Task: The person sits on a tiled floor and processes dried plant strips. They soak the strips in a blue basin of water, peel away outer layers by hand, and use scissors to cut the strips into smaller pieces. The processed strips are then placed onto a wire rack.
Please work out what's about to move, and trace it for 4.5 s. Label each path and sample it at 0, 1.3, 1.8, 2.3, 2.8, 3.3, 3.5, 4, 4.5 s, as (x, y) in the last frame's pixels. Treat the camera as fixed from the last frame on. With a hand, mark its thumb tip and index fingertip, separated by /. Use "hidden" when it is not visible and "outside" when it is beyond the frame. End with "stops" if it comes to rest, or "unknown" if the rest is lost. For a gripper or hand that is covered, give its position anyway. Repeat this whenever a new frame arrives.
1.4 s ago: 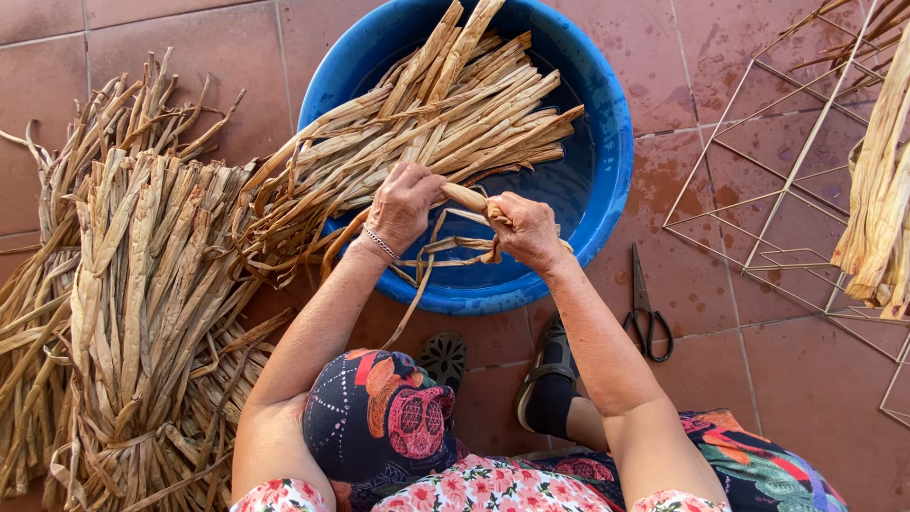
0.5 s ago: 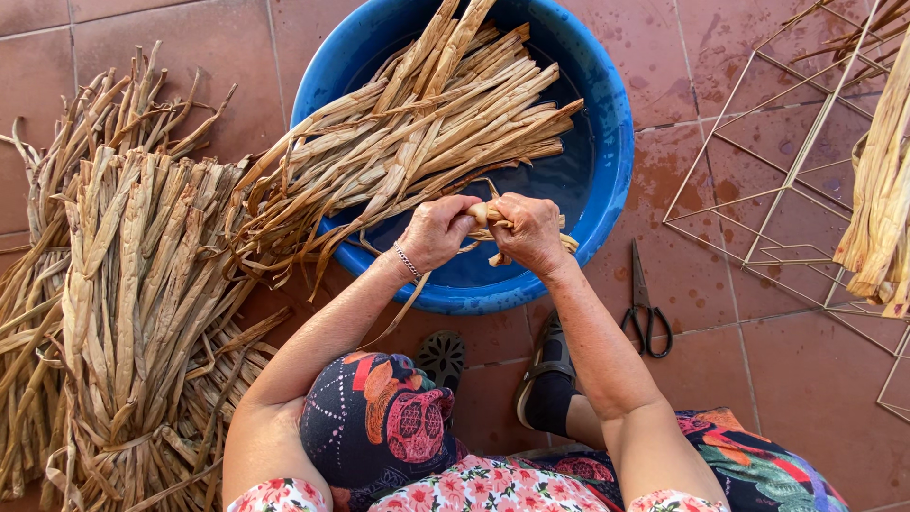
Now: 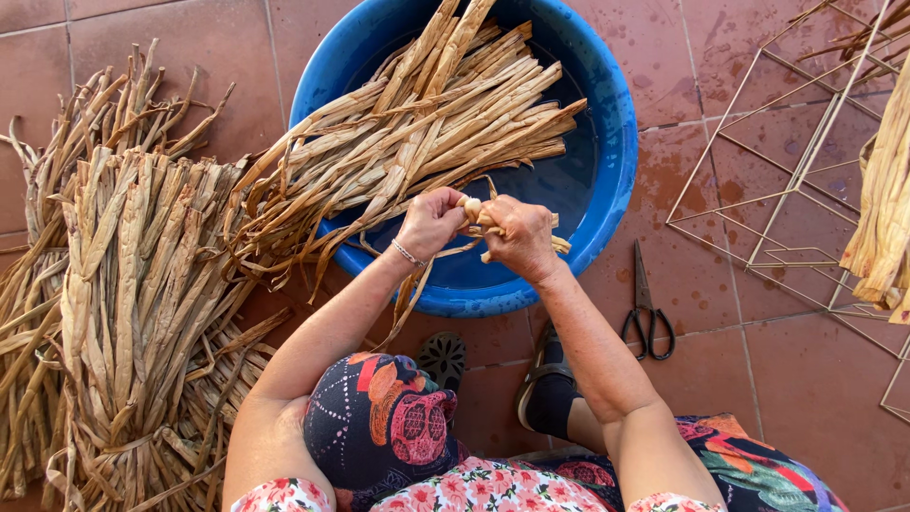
bunch of tan plant strips: (478, 216) (484, 206) (471, 202) (481, 216) (477, 228) (547, 208) (568, 204) (538, 189) (509, 231)
left hand: (472, 206)/(474, 206) (444, 193)/(444, 184) (453, 206)/(444, 196) (468, 215)/(458, 211) (469, 221)/(467, 212) (435, 161)/(444, 154) (446, 113)/(457, 99) (460, 225)/(471, 215) (452, 228)/(460, 209)
right hand: (485, 217)/(481, 214) (492, 207)/(490, 206) (479, 210)/(481, 201) (488, 213)/(484, 203) (481, 226)/(475, 212) (571, 95)/(565, 98) (612, 65)/(585, 89) (588, 107)/(566, 103) (524, 160)/(529, 169)

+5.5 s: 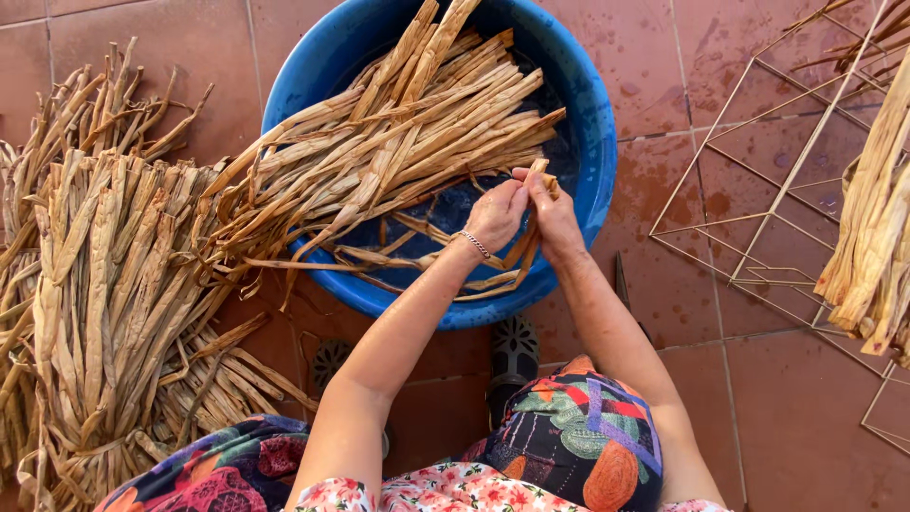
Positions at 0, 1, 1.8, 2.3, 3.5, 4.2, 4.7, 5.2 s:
bunch of tan plant strips: (523, 242) (552, 206) (567, 214) (551, 221) (479, 243) (492, 248) (497, 245) (493, 231)
left hand: (528, 187)/(527, 190) (543, 213)/(542, 238) (542, 247)/(535, 269) (513, 258)/(515, 275) (452, 249)/(449, 249) (475, 260)/(469, 264) (488, 243)/(484, 238) (471, 233)/(462, 228)
right hand: (536, 172)/(516, 170) (608, 103)/(593, 118) (663, 95)/(653, 106) (674, 103)/(654, 115) (498, 245)/(487, 233) (493, 248)/(488, 239) (499, 247)/(495, 243) (517, 234)/(503, 231)

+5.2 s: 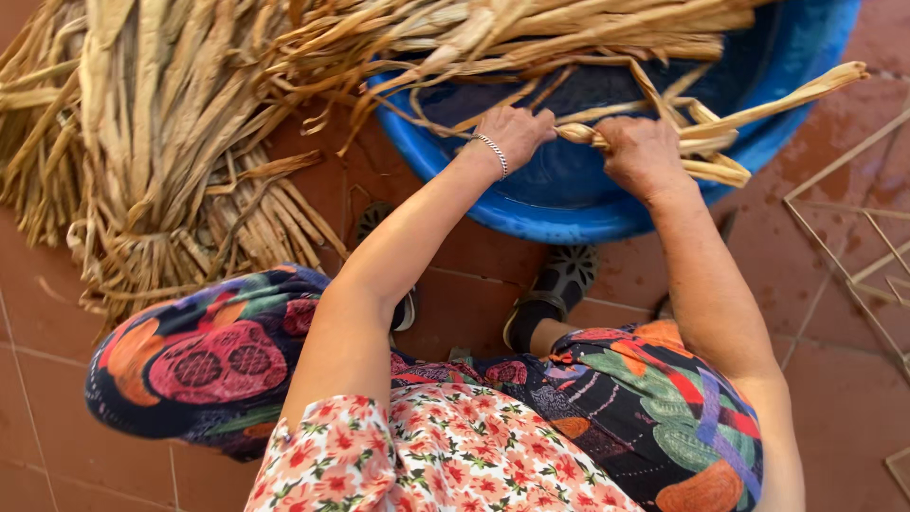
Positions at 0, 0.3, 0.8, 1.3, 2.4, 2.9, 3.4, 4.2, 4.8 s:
bunch of tan plant strips: (583, 135) (587, 142) (615, 125) (569, 136) (729, 82) (800, 51) outside outside outside
left hand: (558, 130)/(549, 121) (543, 133)/(538, 129) (604, 131)/(595, 127) (552, 144)/(539, 141) (481, 166)/(479, 136) (601, 146)/outside (567, 141)/(565, 122) outside (519, 71)/(529, 58)
right hand: (608, 148)/(594, 138) (610, 150)/(606, 140) (607, 124)/(609, 123) (570, 147)/(580, 138) outside outside unknown

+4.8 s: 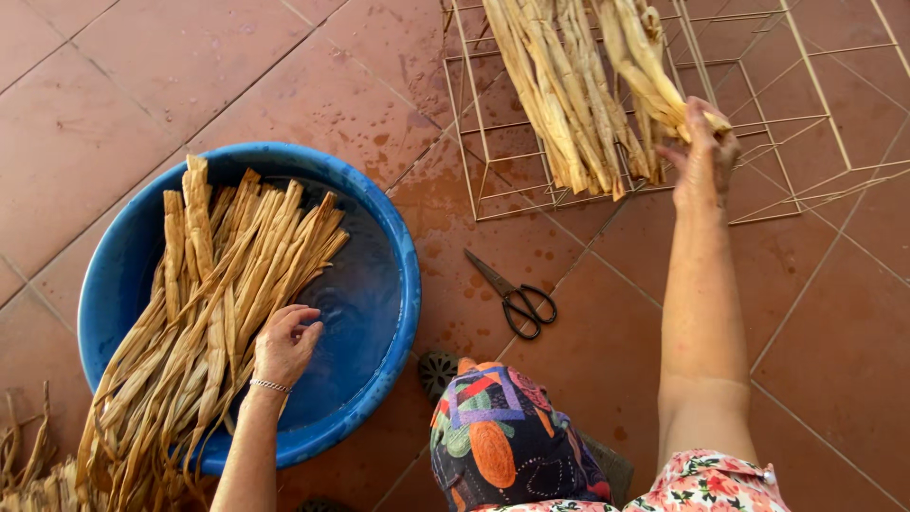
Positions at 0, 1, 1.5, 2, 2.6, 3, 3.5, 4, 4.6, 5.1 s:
long tan plant strip: hidden hidden (373, 317) (381, 289) (367, 311) (386, 318) (363, 318) (362, 320) (359, 322) (380, 322)
left hand: (320, 326)/(317, 314) (383, 338)/(374, 315) (420, 379)/(411, 373) (395, 301)/(375, 291) (350, 332)/(343, 323) (372, 341)/(372, 330) (337, 338)/(338, 336) (340, 334)/(323, 326) (349, 333)/(349, 335) (382, 333)/(385, 337)
right hand: (697, 107)/(699, 103) (364, 269)/(378, 268) (342, 293)/(350, 289) (360, 285)/(362, 279) (404, 290)/(382, 279) (403, 294)/(397, 296) (391, 302)/(396, 301) (390, 314)/(381, 308) (382, 317)/(374, 310) (382, 312)/(384, 313)

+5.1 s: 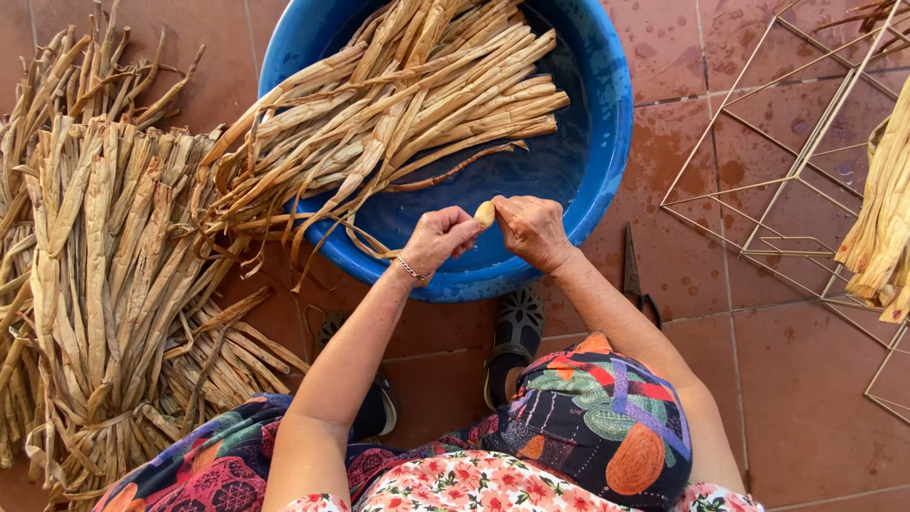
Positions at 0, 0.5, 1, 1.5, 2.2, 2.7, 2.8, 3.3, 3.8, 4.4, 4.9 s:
long tan plant strip: (485, 213) (489, 217) (482, 202) (471, 206) (470, 213) (465, 218) (465, 218) (472, 222) (466, 220) (476, 225) (461, 217)
left hand: (476, 222)/(474, 227) (489, 224)/(486, 201) (477, 203)/(478, 198) (443, 217)/(445, 207) (455, 221)/(451, 209) (447, 224)/(442, 230) (446, 223)/(444, 233) (452, 226)/(453, 220) (448, 223)/(448, 226) (474, 236)/(476, 218) (460, 212)/(458, 207)
right hand: (496, 208)/(499, 210) (493, 213)/(498, 220) (494, 202)/(490, 196) (503, 206)/(486, 178) (490, 213)/(490, 210) (489, 215)/(482, 198) (487, 218)/(479, 197) (489, 221)/(485, 228) (479, 215)/(483, 216) (479, 217)/(482, 219) (468, 212)/(473, 205)

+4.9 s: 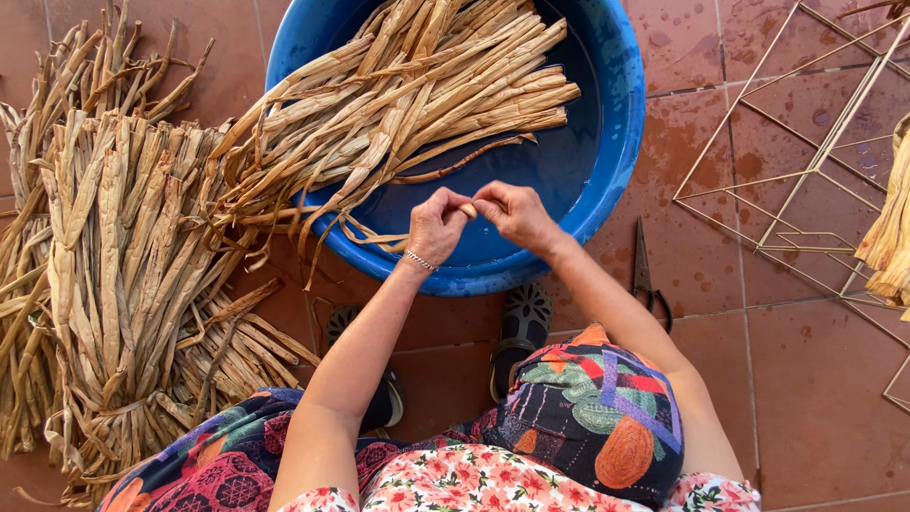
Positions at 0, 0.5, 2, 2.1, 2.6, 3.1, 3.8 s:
long tan plant strip: (468, 210) (472, 210) (469, 184) stops
black scissors: (644, 284) (644, 284) (650, 264) (653, 259) (660, 232) (594, 243) (432, 271)
plant strip with thin brown tail: hidden hidden (350, 186) (357, 190) (367, 195) (346, 185) (360, 215)
left hand: (468, 206)/(466, 201) (436, 229)/(428, 220) (292, 198)/(291, 195) (291, 205)/(294, 202) (294, 223)/(309, 215) (259, 163)/(261, 163) (310, 235)/(301, 234)
right hand: (476, 205)/(481, 198) (517, 194)/(526, 184) (627, 281)/(643, 261) (627, 284)/(644, 262) (665, 264)/(689, 240) (725, 252)/(757, 229) (461, 245)/(438, 290)

